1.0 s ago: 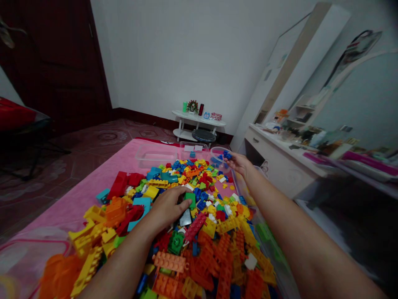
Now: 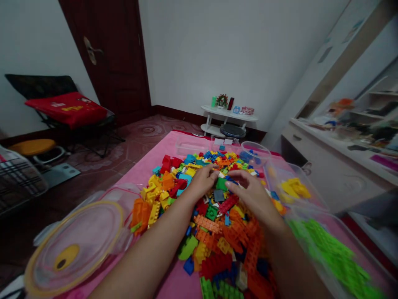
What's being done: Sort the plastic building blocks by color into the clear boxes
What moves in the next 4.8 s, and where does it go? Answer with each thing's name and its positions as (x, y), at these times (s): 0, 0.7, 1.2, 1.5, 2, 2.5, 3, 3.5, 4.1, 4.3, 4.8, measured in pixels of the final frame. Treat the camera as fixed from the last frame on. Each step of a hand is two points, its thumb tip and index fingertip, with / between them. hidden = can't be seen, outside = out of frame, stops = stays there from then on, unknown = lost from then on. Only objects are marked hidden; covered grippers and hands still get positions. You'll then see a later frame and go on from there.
pile of mixed-color blocks: (208, 212) (208, 212) (208, 212) (208, 212) (208, 212) (231, 205) (216, 207) (231, 210) (222, 212) (218, 213) (214, 217)
left hand: (219, 173)/(221, 167) (177, 153)/(178, 150) (201, 122)/(208, 121) (219, 109)/(228, 111) (137, 225)/(161, 177) (158, 225)/(172, 190) (189, 192)/(193, 180) unknown
right hand: (227, 181)/(228, 174) (220, 191)/(219, 186) (177, 252)/(166, 226) (168, 273)/(163, 267) outside/(144, 274) (181, 238)/(177, 231) (223, 197)/(220, 192) (176, 244)/(174, 214) (190, 213)/(187, 199) (206, 205)/(207, 190) (231, 185)/(230, 176)

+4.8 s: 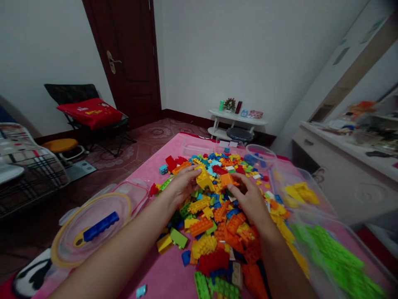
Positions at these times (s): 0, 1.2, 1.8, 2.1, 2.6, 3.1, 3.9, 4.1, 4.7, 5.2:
handful of yellow blocks: hidden hidden hidden hidden hidden (238, 186) (233, 188) (234, 188) (237, 183) (271, 187)
left hand: (203, 171)/(204, 168) (201, 168)/(202, 157) (195, 168)/(197, 163) (205, 183)/(208, 175) (206, 182)/(209, 173) (204, 176)/(205, 170) (226, 185)/(231, 165) (225, 187)/(232, 166) (235, 195)/(237, 175) (220, 186)/(222, 179)
right hand: (231, 184)/(230, 176) (244, 180)/(242, 178) (242, 186)/(234, 180) (224, 193)/(212, 178) (217, 192)/(209, 178) (237, 180)/(233, 171) (236, 182)/(235, 168) (238, 181)/(234, 168) (247, 177)/(246, 168) (249, 179)/(244, 172)

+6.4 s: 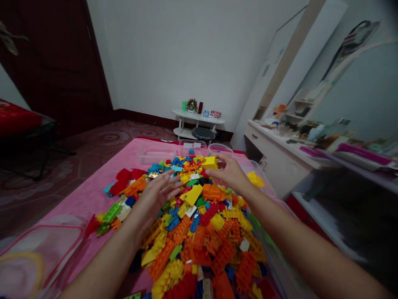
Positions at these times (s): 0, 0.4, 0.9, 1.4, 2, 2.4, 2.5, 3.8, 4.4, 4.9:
yellow sloped block: (210, 163) (170, 185) (178, 183) (170, 183) (171, 184) (173, 186) (174, 187) (173, 185) (177, 186) (176, 183)
cluster of yellow blocks: (255, 179) (255, 179) (255, 179) (249, 178) (245, 178) (237, 155) (210, 170) (195, 189) stops
left hand: (173, 176)/(175, 172) (157, 168)/(176, 170) (174, 187)/(174, 175) (168, 180)/(170, 171) (167, 180)/(170, 169) (173, 184)/(174, 178) (176, 184)/(175, 179) (186, 193)/(182, 173) (171, 178)/(182, 176) (173, 185)/(174, 168)
right hand: (207, 171)/(210, 161) (185, 199)/(175, 179) (206, 199)/(199, 186) unknown

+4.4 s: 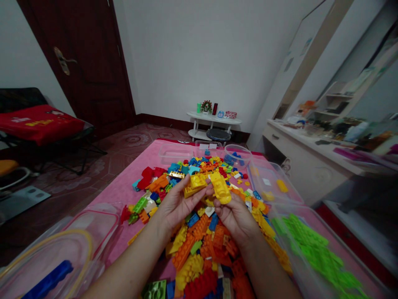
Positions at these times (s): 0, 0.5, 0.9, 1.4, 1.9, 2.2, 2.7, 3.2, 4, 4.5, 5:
yellow sloped block: (196, 184) (196, 182) (194, 179) (199, 177) (196, 173) (195, 172) (201, 178) (200, 180) (196, 175) (183, 175) (182, 174)
cluster of yellow blocks: (220, 188) (218, 186) (219, 184) (217, 188) (220, 188) (216, 186) (217, 187) (222, 195) (238, 184) (291, 168) hidden
left hand: (191, 177)/(200, 176) (194, 184)/(194, 167) (201, 192)/(191, 160) (206, 193)/(199, 167) (191, 181)/(196, 168) (186, 177)/(197, 171) (193, 181)/(199, 184) (208, 189)/(209, 195) (205, 186)/(201, 196) (194, 181)/(193, 188) (194, 182)/(192, 188)
right hand: (217, 198)/(217, 189) (218, 197)/(219, 192) (221, 192)/(222, 188) (219, 191)/(218, 186) (225, 191)/(227, 185) (221, 191)/(223, 186) (221, 191)/(222, 196) (220, 197)/(217, 202) (240, 190)/(239, 187) (294, 180)/(300, 176) (262, 187)/(260, 182)

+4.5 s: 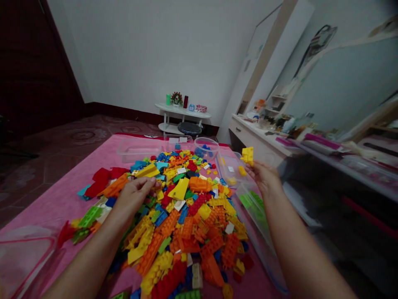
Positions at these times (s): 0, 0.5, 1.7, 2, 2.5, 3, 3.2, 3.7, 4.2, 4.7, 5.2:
yellow sloped block: (147, 172) (147, 171) (150, 175) (156, 176) (165, 180) (122, 159) (103, 156) (103, 158) (111, 160) (137, 168) (159, 189)
cluster of yellow blocks: (248, 155) hidden (233, 169) stops
yellow sloped block: (180, 189) (180, 189) (176, 190) (170, 191) (170, 190) (122, 162) (103, 158) (102, 161) (108, 162) (134, 170) (154, 193)
left hand: (160, 177)/(160, 185) (160, 179)/(160, 185) (144, 180)/(148, 168) (139, 180)/(149, 168) (159, 178)/(162, 162) (123, 161)/(118, 153) (100, 156)/(94, 153) (101, 158)/(94, 155) (109, 160)/(102, 155) (135, 167)/(130, 161) (155, 199)/(160, 167)
right hand: (250, 165)/(254, 161) (224, 174)/(224, 170) (183, 191)/(179, 183) (182, 191)/(172, 186) (174, 191)/(175, 181) (182, 178)/(183, 174) (176, 187)/(174, 183) (164, 197)/(154, 176) (172, 211)/(167, 210) (169, 187)/(167, 187) (170, 181)/(164, 183)

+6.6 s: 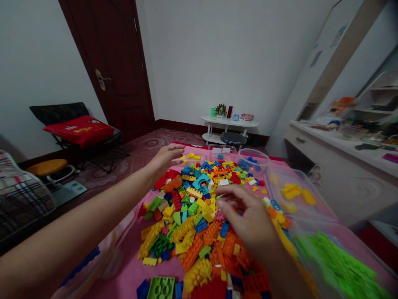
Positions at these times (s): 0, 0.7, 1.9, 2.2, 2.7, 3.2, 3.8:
pile of mixed-color blocks: (205, 224) (219, 224) (214, 226) (213, 224) stops
left hand: (186, 152)/(185, 149) (157, 280)/(162, 236) (195, 202)/(201, 184) (183, 195)/(196, 186) (191, 204)/(196, 187) (189, 183)/(189, 168) (188, 190)/(192, 183)
right hand: (219, 203)/(216, 196) (165, 244)/(167, 228) (242, 202)/(245, 182) (255, 196)/(250, 181) (247, 218)/(236, 210) (236, 204)/(228, 193) (233, 201)/(228, 194)

